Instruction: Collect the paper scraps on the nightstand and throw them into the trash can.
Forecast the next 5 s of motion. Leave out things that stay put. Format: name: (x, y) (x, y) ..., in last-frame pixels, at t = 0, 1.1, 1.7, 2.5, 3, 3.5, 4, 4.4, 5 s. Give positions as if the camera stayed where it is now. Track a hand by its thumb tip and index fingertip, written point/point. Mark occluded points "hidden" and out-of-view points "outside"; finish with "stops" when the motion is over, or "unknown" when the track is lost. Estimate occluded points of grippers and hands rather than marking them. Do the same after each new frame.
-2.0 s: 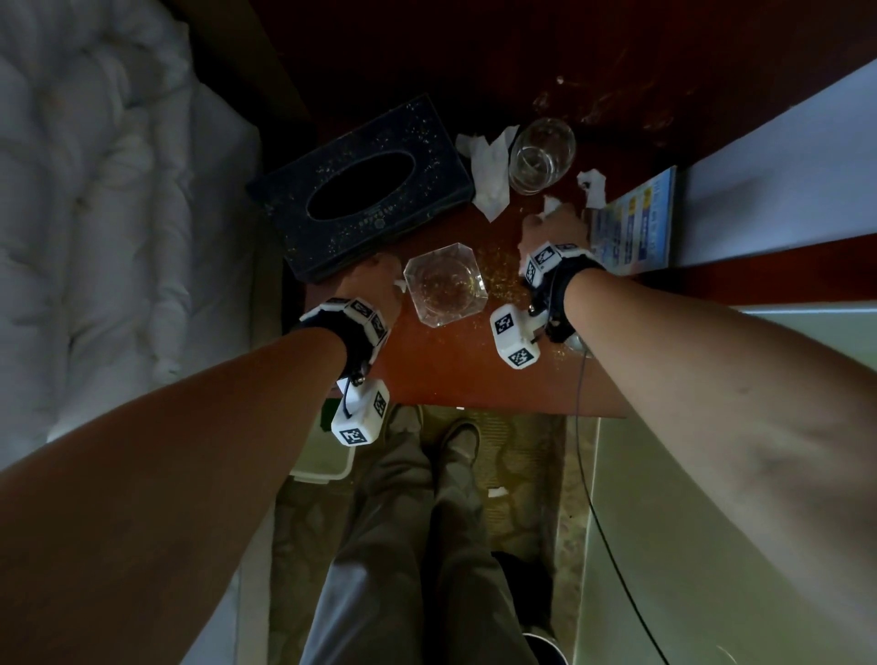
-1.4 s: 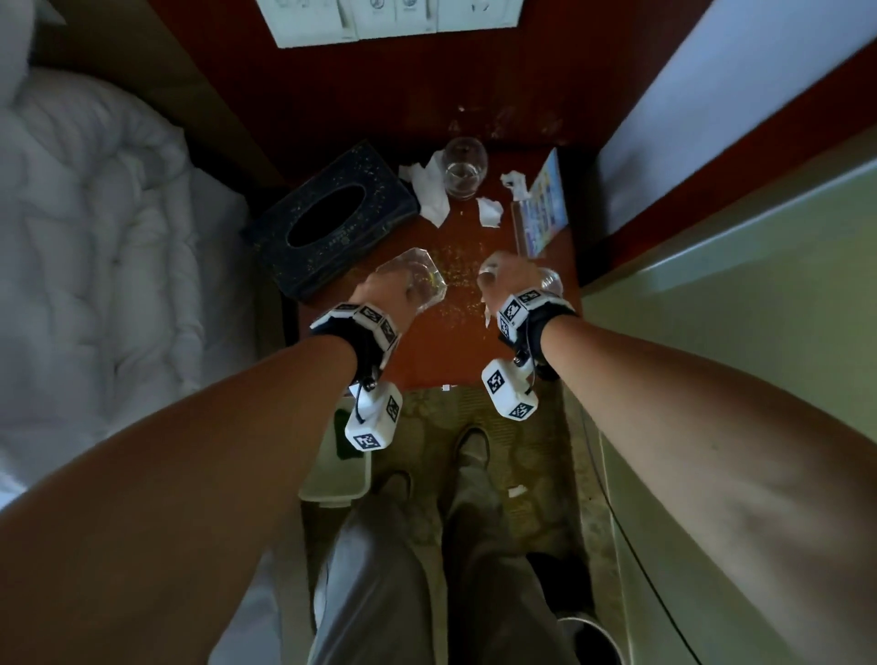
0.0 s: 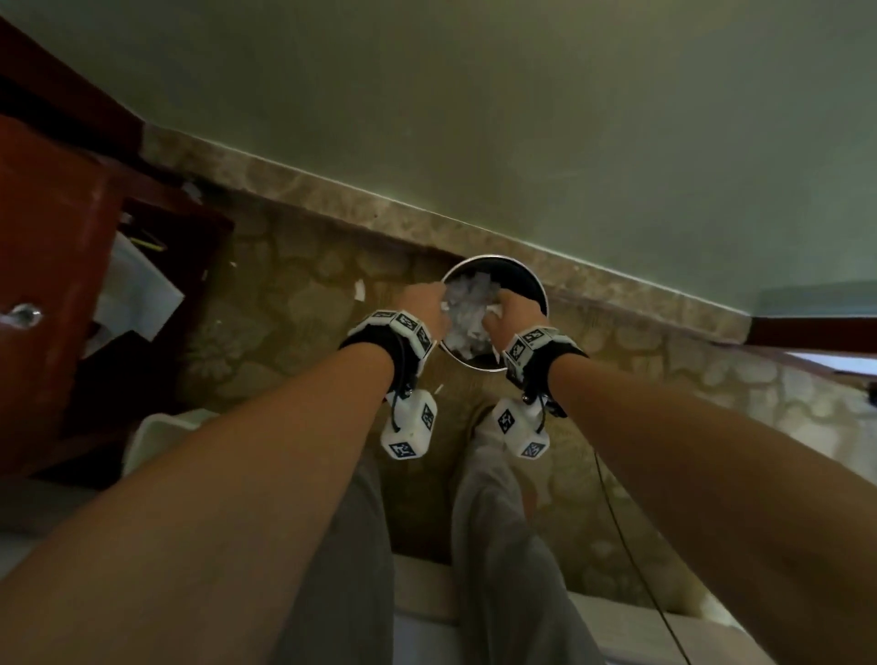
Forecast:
left hand: (443, 309)/(438, 304) (409, 314)/(401, 256) outside outside outside outside outside outside outside
right hand: (490, 313)/(493, 301) (449, 303)/(449, 254) (8, 232)/(4, 173) outside outside outside outside outside outside

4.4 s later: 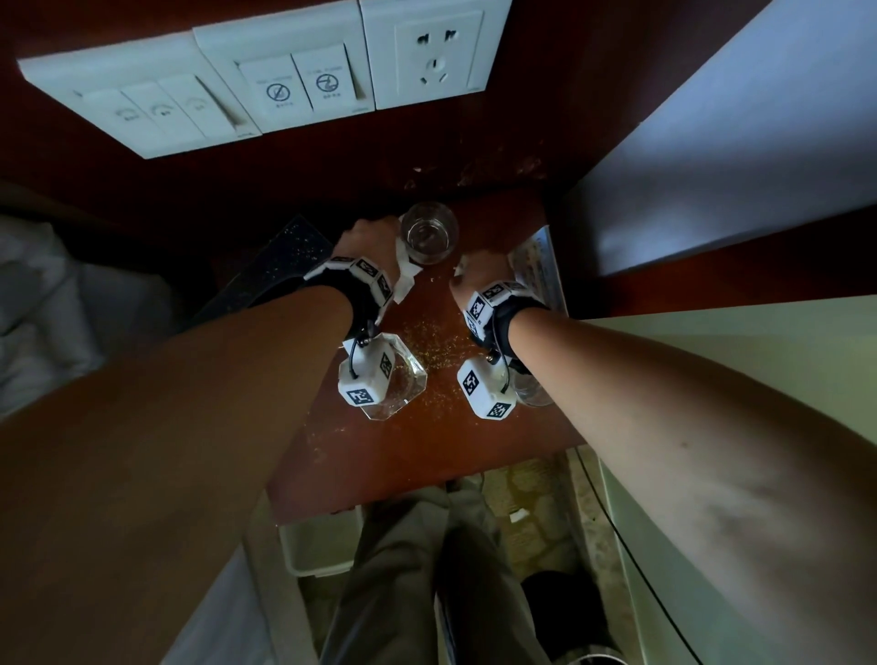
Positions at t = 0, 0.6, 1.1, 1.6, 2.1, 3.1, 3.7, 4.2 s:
large crumpled white tissue: (406, 267) (404, 227) (396, 244) (387, 316) (472, 449) outside outside outside
bunch of small white paper scraps: (458, 271) (451, 269) (458, 279) (464, 326) (526, 455) outside outside outside
left hand: (386, 254)/(388, 234) (393, 260)/(390, 212) (390, 249)/(378, 235) (387, 322)/(380, 297) (460, 449)/(471, 440) outside outside outside
right hand: (455, 272)/(465, 276) (448, 277)/(448, 276) (460, 283)/(456, 285) (463, 337)/(457, 330) (527, 464)/(524, 437) outside outside outside

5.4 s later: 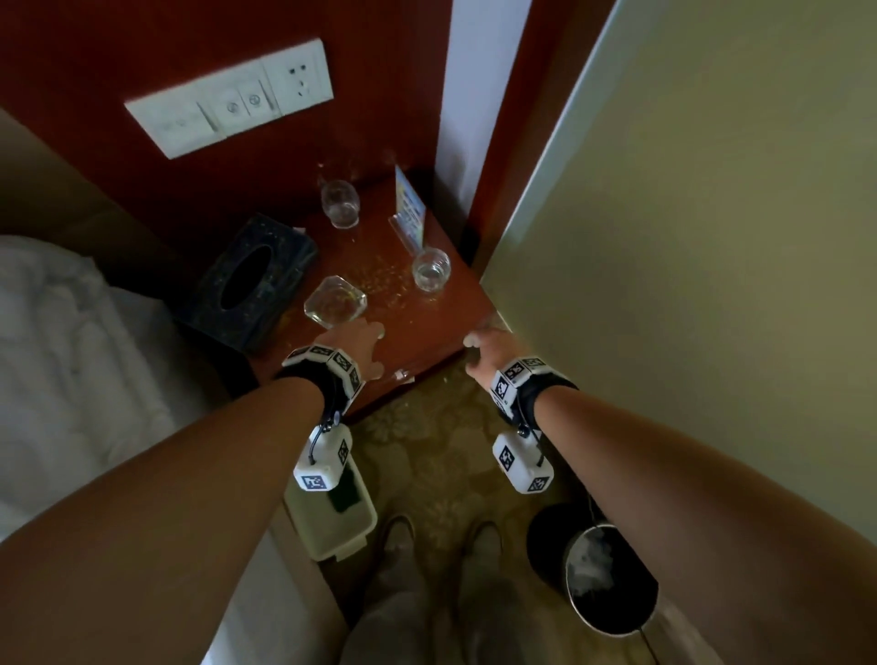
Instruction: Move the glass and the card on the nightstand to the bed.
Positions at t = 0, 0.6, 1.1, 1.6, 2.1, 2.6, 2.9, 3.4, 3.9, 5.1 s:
clear drinking glass: (340, 204) (340, 204) (340, 204) (340, 200) (344, 205) (344, 215) (325, 202) (258, 183) outside outside
clear drinking glass: (430, 269) (430, 269) (428, 274) (428, 271) (427, 269) (421, 270) (404, 244) (349, 177) (134, 319) outside
left hand: (380, 366)/(377, 330) (395, 282)/(382, 264) (378, 247)/(364, 232) (360, 219)/(349, 200) (346, 208)/(342, 197) (343, 226)/(338, 212) (324, 206)/(321, 203) (260, 171)/(248, 172) outside outside
right hand: (468, 359)/(465, 337) (442, 268)/(443, 269) (423, 274)/(431, 280) (423, 271)/(433, 279) (418, 269)/(432, 276) (413, 271)/(424, 280) (398, 244)/(413, 247) (346, 175)/(373, 178) (110, 327)/(143, 312) outside

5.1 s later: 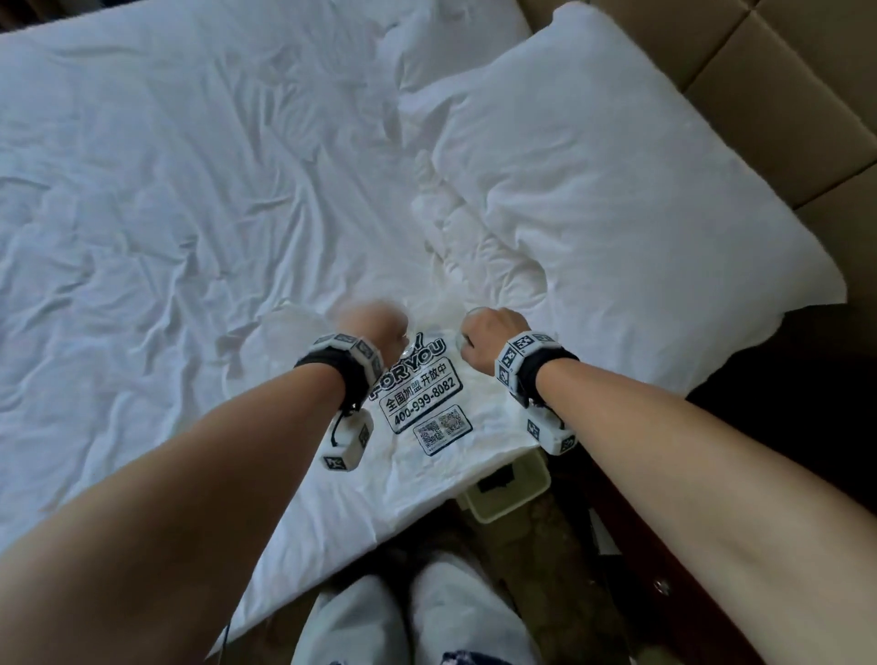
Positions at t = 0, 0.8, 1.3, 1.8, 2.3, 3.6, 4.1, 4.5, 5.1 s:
clear drinking glass: (386, 322) (403, 327) (401, 321) hidden hidden hidden hidden hidden hidden
clear drinking glass: (476, 325) (440, 323) stops
square glass ashtray: (738, 537) (738, 537) (738, 537) (738, 537) (738, 537) (738, 537) (738, 537) (747, 540) (715, 529)
left hand: (402, 332)/(391, 342) (411, 345)/(415, 350) (413, 339)/(408, 340) (430, 322)/(429, 288) (630, 378)/(647, 328) outside (841, 590)/(834, 556) (770, 573)/(778, 534) (738, 555)/(749, 513)
right hand: (465, 336)/(479, 346) (437, 337)/(437, 339) (443, 330)/(437, 325) (466, 326)/(465, 307) (677, 420)/(681, 372) outside outside outside outside

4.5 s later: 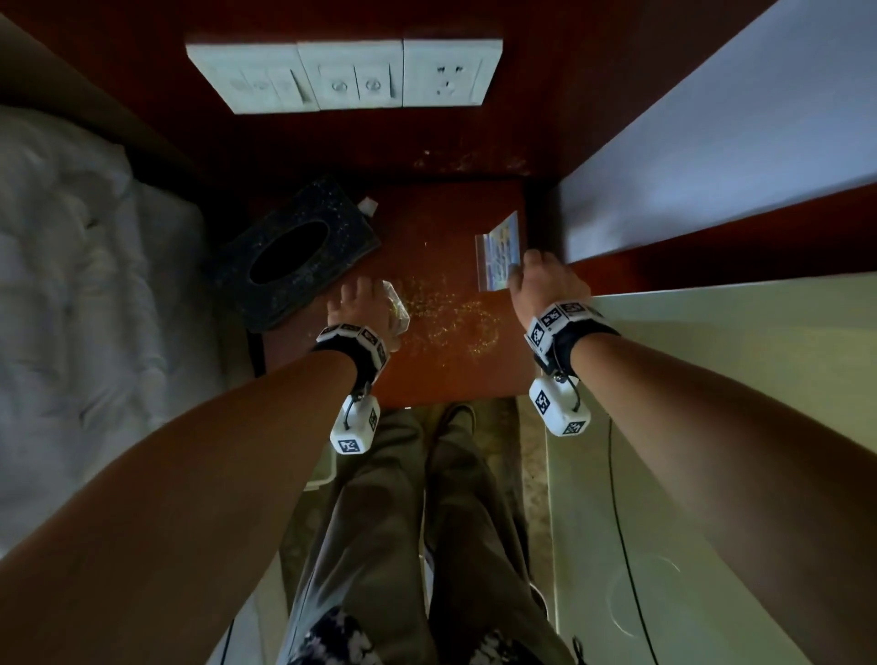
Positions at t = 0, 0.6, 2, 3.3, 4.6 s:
square glass ashtray: (388, 308) (387, 309) (342, 337) outside outside
blue card in acrylic stand: (499, 252) (499, 253) (445, 328) outside outside
left hand: (398, 340)/(379, 288) (400, 325)/(371, 280) (365, 422)/(306, 274) outside outside
right hand: (512, 263)/(527, 265) (514, 260)/(525, 253) (455, 287)/(478, 282) outside outside

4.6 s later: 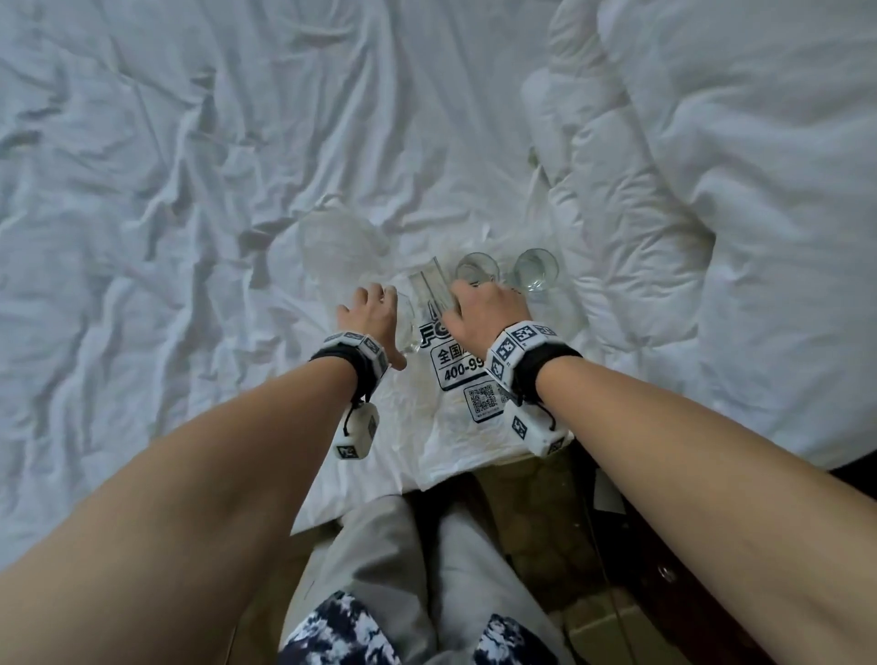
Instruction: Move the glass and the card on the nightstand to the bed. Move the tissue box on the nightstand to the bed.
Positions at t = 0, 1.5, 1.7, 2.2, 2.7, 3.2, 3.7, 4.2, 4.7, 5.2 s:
blue card in acrylic stand: (437, 292) (450, 361) hidden hidden hidden hidden hidden hidden hidden hidden
left hand: (404, 366)/(389, 293) (467, 340)/(469, 265) (579, 418)/(603, 320) outside outside outside (831, 519)/(868, 462) (773, 497)/(827, 441) (770, 491)/(828, 442) (770, 478)/(828, 440)
right hand: (450, 303)/(458, 300) (598, 375)/(609, 340) (729, 483)/(740, 429) outside outside outside outside (837, 554)/outside (820, 542)/(874, 493) (847, 536)/outside

